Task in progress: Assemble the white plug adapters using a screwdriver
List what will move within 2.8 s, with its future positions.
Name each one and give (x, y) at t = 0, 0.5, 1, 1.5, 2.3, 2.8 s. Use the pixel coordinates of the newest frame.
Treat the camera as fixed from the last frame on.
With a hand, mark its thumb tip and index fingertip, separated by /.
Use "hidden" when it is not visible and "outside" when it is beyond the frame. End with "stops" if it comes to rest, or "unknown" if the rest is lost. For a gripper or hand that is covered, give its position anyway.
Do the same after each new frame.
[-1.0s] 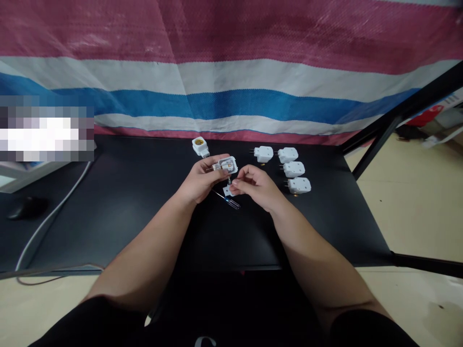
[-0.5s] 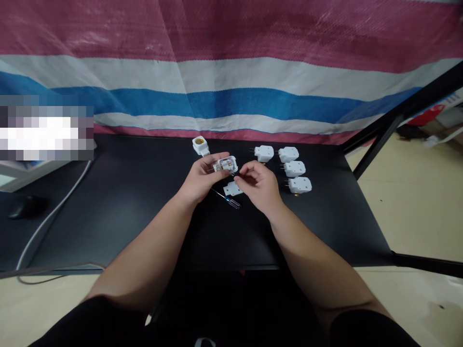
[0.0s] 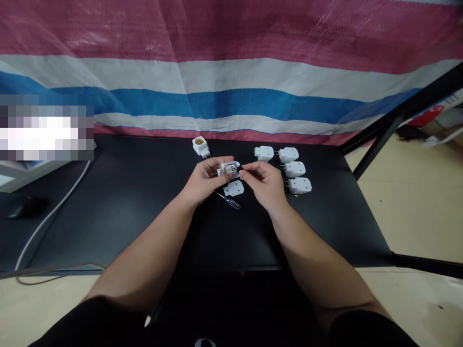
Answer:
white plug adapter body: (229, 170) (231, 171) (230, 173) (222, 168) (229, 182) (230, 181)
white adapter cover plate: (234, 189) (234, 189) (234, 189) (234, 189) (232, 177) (233, 176)
left hand: (236, 177)/(234, 159) (236, 178)/(234, 160) (236, 181)/(238, 164) (232, 178)/(227, 158) (234, 187)/(231, 175) (232, 187)/(233, 175)
right hand: (238, 172)/(241, 169) (237, 171)/(242, 170) (239, 174)/(253, 174) (238, 190)/(236, 185) (236, 185)/(231, 180) (237, 184)/(230, 179)

